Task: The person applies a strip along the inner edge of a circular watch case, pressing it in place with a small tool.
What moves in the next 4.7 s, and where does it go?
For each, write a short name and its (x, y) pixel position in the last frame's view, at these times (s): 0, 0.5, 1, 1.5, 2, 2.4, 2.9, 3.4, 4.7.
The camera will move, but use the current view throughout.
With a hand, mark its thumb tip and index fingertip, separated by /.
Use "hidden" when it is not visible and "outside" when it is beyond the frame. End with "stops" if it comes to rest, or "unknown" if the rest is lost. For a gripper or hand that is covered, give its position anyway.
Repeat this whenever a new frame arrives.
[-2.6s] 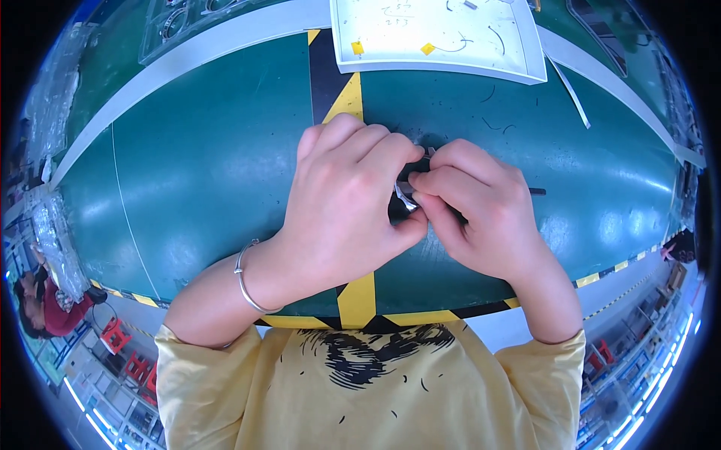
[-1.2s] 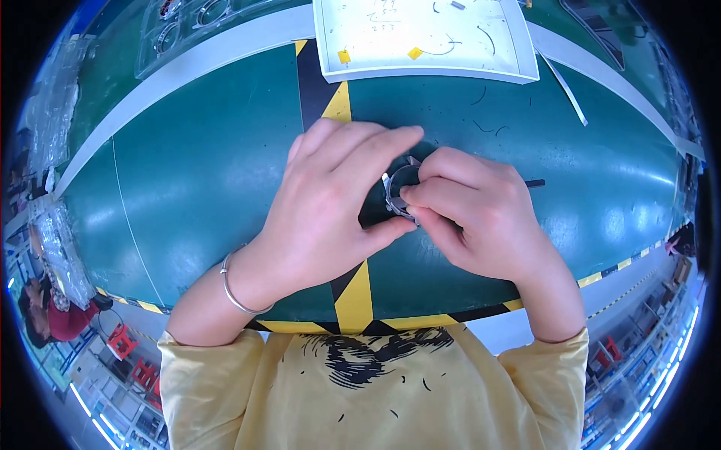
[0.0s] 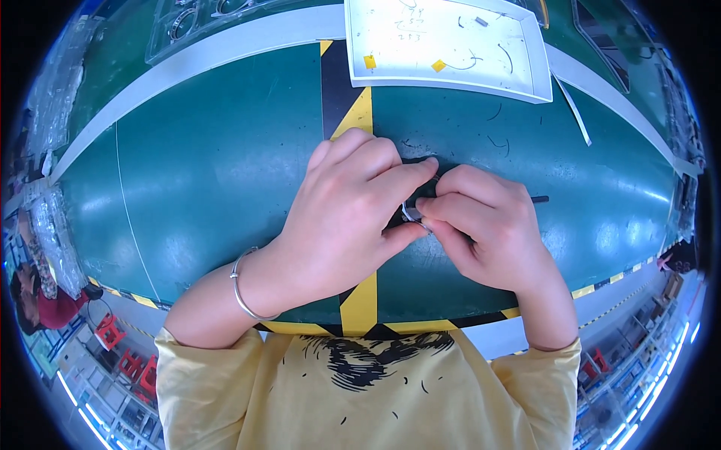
silver circular watch case: (412, 210) (413, 212) (412, 196) (379, 195) (374, 188) (374, 185) (368, 182) (364, 182) (378, 182)
thin black hand tool: (539, 199) (541, 203) (542, 191) (487, 194) (482, 185) (476, 181) (477, 173) (479, 175) (482, 184)
left hand: (410, 229)/(431, 168) (413, 231)/(433, 174) (412, 220)/(428, 166) (390, 215)/(398, 172) (388, 206)/(393, 164) (385, 205)/(390, 162) (380, 198)/(386, 156) (379, 202)/(385, 159) (385, 203)/(392, 166)
right hand: (433, 219)/(429, 216) (432, 217)/(428, 214) (433, 213)/(430, 211) (388, 212)/(397, 202) (387, 204)/(389, 192) (380, 202)/(381, 186) (381, 195)/(372, 179) (381, 202)/(381, 187) (384, 201)/(387, 191)

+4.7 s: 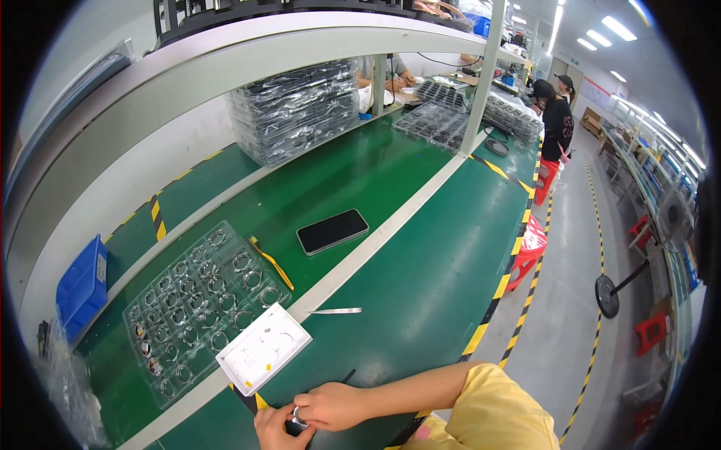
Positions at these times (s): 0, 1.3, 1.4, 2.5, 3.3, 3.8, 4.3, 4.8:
silver circular watch case: (297, 417) (314, 415) stops
right hand: (309, 423)/(308, 418) (329, 413)/(320, 413) stops

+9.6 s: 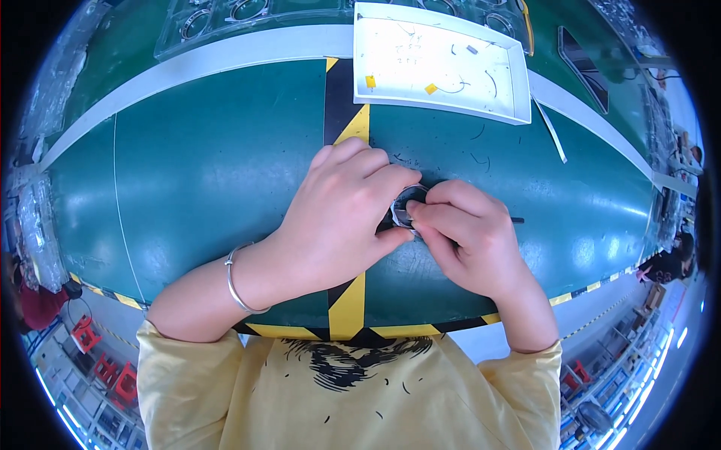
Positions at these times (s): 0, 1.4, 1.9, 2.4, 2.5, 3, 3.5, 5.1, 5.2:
silver circular watch case: (408, 207) (372, 198) (370, 191) (374, 190) (372, 190) (366, 192) (365, 190) (378, 200) (378, 199)
thin black hand tool: (517, 220) (462, 196) (463, 193) (463, 193) (464, 188) (459, 188) (457, 189) (471, 189) (470, 191)
left hand: (398, 230)/(415, 181) (369, 216)/(382, 178) (368, 210)/(380, 170) (370, 211)/(383, 170) (370, 212)/(380, 171) (366, 212)/(378, 171) (366, 211)/(376, 171) (374, 217)/(382, 183) (375, 217)/(383, 182)
right hand: (422, 217)/(418, 216) (375, 206)/(378, 205) (374, 207)/(376, 207) (375, 204)/(376, 201) (377, 204)/(379, 205) (374, 208)/(374, 208) (371, 202)/(372, 201) (383, 211)/(386, 208) (382, 210)/(384, 207)

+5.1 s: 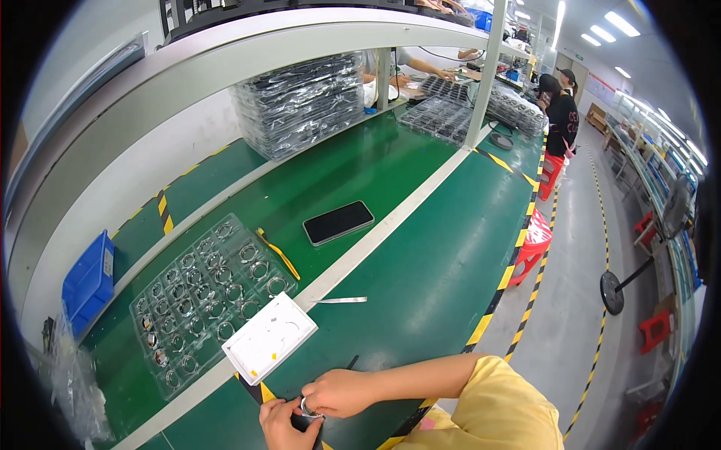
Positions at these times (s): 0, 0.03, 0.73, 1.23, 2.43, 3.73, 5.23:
thin black hand tool: (353, 362) (353, 363) (371, 366) (357, 360) (356, 362) (358, 361) (359, 373)
right hand: (321, 411)/(321, 409) (320, 411)/(320, 409) (331, 413)/(322, 409) (336, 404)/(325, 406) (334, 403)/(325, 404) (335, 403)/(327, 404) (326, 403)/(317, 402)

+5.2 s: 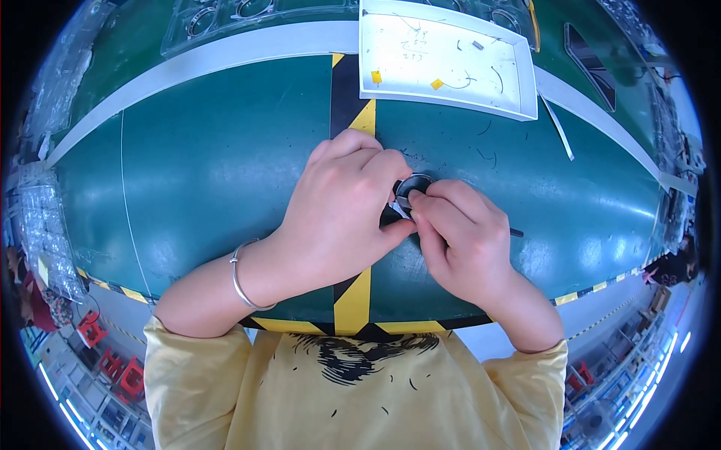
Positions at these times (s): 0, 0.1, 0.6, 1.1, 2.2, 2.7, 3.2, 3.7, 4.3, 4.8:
silver circular watch case: (412, 196) (413, 197) (414, 194) (431, 186) (369, 190) (377, 207) (372, 197) (371, 208) (369, 225) (402, 213)
thin black hand tool: (516, 233) (522, 220) (514, 230) (521, 217) (469, 194) (469, 178) (463, 179) (465, 182) (467, 193) (507, 198)
left hand: (396, 219)/(403, 182) (397, 220)/(396, 187) (403, 213)/(405, 176) (422, 203)/(406, 173) (352, 197)/(352, 179) (365, 212)/(372, 194) (369, 219)/(366, 213) (353, 210)/(353, 200) (355, 220)/(342, 207) (379, 202)/(364, 184)
right hand: (420, 212)/(414, 203) (424, 220)/(418, 213) (424, 203)/(417, 191) (441, 199)/(430, 192) (379, 206)/(379, 200) (380, 218)/(381, 205) (376, 217)/(374, 210) (378, 223)/(375, 217) (381, 235)/(380, 231) (414, 240)/(415, 240)

